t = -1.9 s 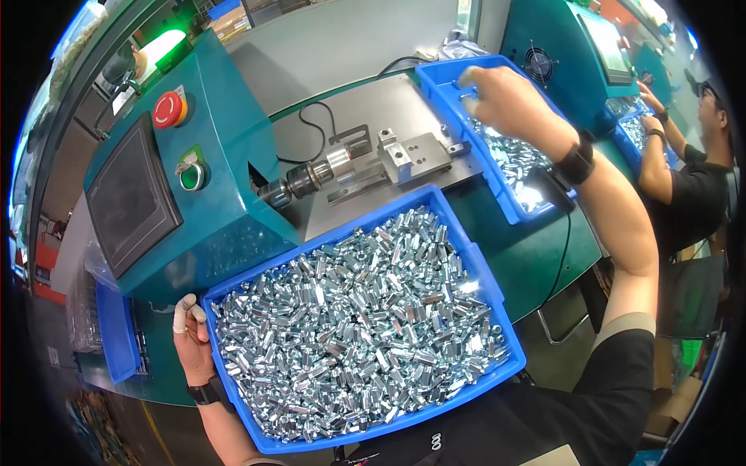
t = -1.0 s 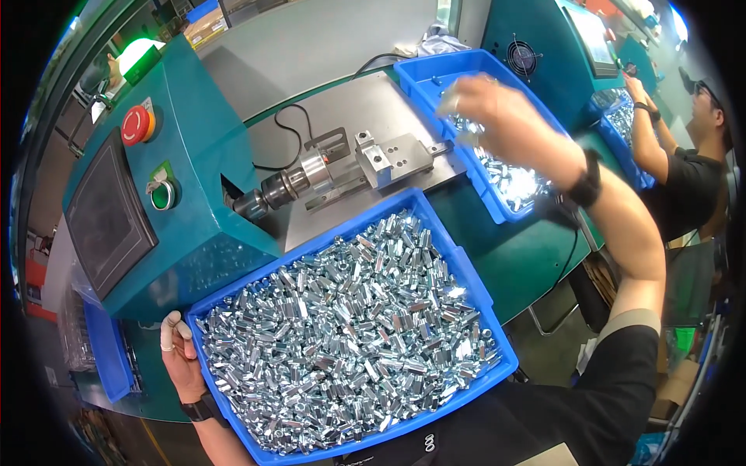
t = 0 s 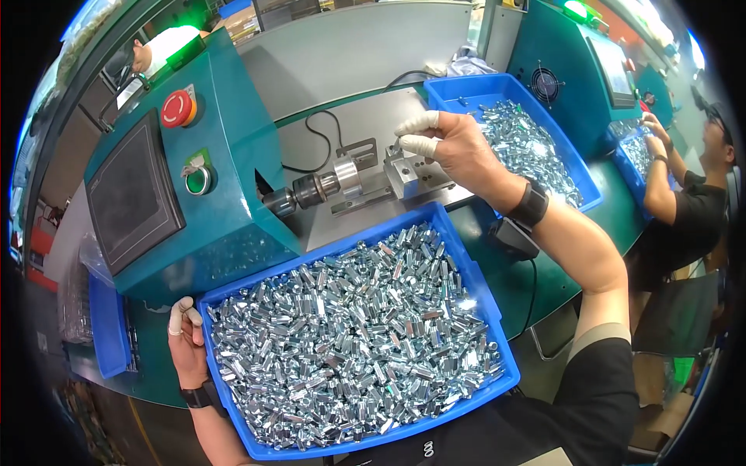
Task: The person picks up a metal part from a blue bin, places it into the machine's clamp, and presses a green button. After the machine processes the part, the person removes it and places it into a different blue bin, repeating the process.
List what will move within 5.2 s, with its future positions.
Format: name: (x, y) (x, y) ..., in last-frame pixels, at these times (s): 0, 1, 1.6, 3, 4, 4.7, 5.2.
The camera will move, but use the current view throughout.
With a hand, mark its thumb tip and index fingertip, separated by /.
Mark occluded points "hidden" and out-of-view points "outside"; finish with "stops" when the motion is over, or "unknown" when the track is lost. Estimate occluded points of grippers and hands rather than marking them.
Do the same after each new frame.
sliding metal clamp block: (402, 175) (389, 179) (368, 184) (401, 176) stops
small silver hex part: hidden hidden hidden hidden (414, 214) (399, 151) hidden
right hand: (403, 141)/(399, 133) (402, 182)/(395, 158) (393, 189)/(376, 139) (395, 146)/(392, 109) (427, 225)/(416, 214) (410, 155)/(405, 145) (412, 178)/(407, 163)

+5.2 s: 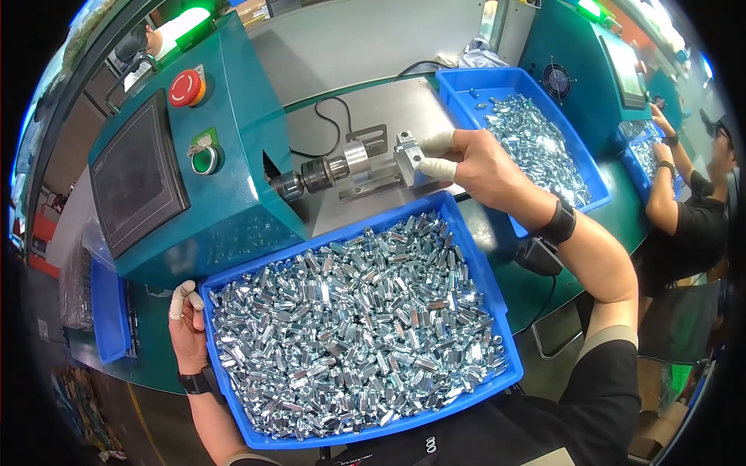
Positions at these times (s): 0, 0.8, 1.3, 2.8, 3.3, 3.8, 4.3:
sliding metal clamp block: (409, 161) (379, 167) (379, 168) (408, 163) stops
small silver hex part: hidden hidden hidden hidden (427, 194) (407, 143) (400, 144)
right hand: (423, 166)/(418, 151) (407, 177)/(387, 166) (406, 174)/(390, 150) (476, 194)/(468, 170) (429, 209)/(423, 203) (417, 146)/(410, 136) (419, 144)/(405, 138)

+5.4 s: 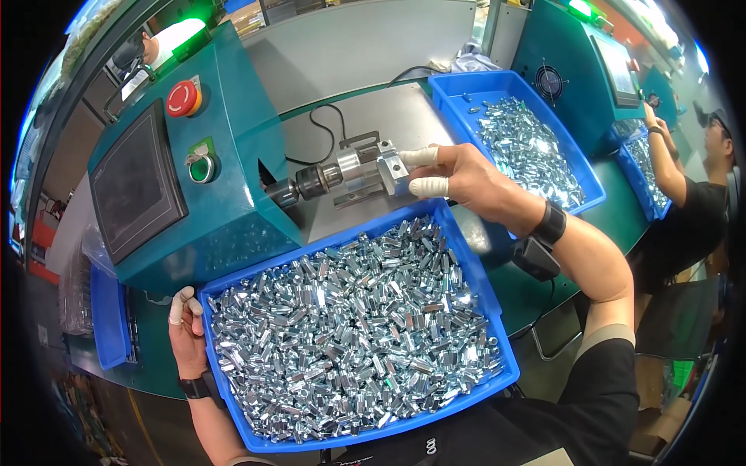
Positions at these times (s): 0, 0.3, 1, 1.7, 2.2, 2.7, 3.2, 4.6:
sliding metal clamp block: (392, 170) (385, 171) (375, 174) (372, 174) (402, 169) stops
right hand: (412, 187)/(398, 159) (409, 186)/(394, 161) (401, 186)/(379, 167) (400, 178)/(381, 159) (395, 151)/(396, 131) (483, 119)/(480, 96) (404, 258)/(389, 246) (421, 176)/(413, 156)

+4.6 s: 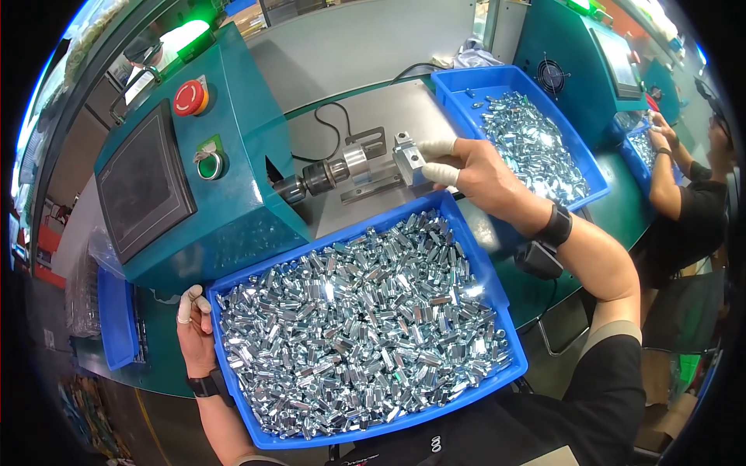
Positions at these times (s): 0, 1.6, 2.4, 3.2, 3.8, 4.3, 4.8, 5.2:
sliding metal clamp block: (408, 161) (381, 170) (395, 165) (410, 162) stops
small silver hex part: hidden hidden hidden hidden hidden hidden (420, 185) (409, 140)
right hand: (426, 170)/(418, 151) (405, 189)/(382, 160) (406, 154)/(395, 150) (424, 130)/(427, 103) (488, 134)/(485, 110) (434, 234)/(428, 222) (428, 199)/(425, 189) (421, 144)/(416, 135)

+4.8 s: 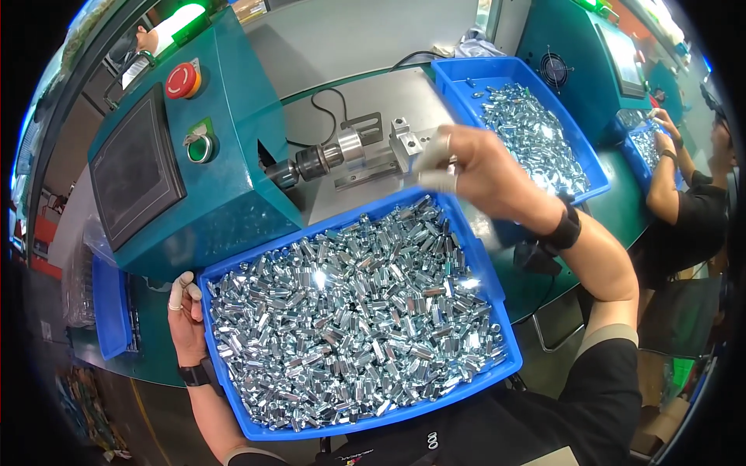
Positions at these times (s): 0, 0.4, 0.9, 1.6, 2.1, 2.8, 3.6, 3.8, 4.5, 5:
sliding metal clamp block: (406, 147) (406, 147) (407, 147) (383, 152) (376, 154) (375, 155) (407, 149) stops
small silver hex part: (417, 172) (407, 127) hidden hidden hidden hidden hidden hidden hidden hidden
right hand: (426, 187)/(422, 176) (419, 130)/(415, 122) (427, 144)/(418, 131) (408, 168)/(390, 143) (403, 161)/(384, 152) (400, 155)/(384, 150) (465, 103)/(464, 77) (480, 137)/(472, 116) (419, 128)/(415, 115) (417, 126)/(413, 119)

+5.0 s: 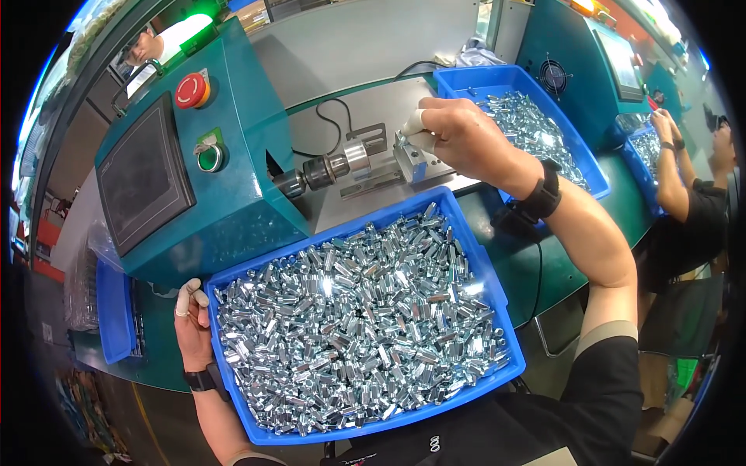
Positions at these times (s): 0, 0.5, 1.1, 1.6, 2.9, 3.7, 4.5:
sliding metal clamp block: (409, 160) (408, 159) (386, 163) (379, 164) (378, 165) (396, 160) (385, 161)
left hand: (183, 287)/(196, 281) (184, 288)/(196, 281) (183, 288)/(194, 283) (181, 289)/(194, 284) (179, 289)/(191, 282) (227, 230)/(213, 170) (169, 298)/(181, 290)
right hand: (419, 136)/(414, 130) (423, 158)/(415, 145) (414, 177)/(393, 161) (412, 177)/(387, 159) (403, 183)/(381, 164) (420, 163)/(400, 156) (407, 177)/(385, 158)

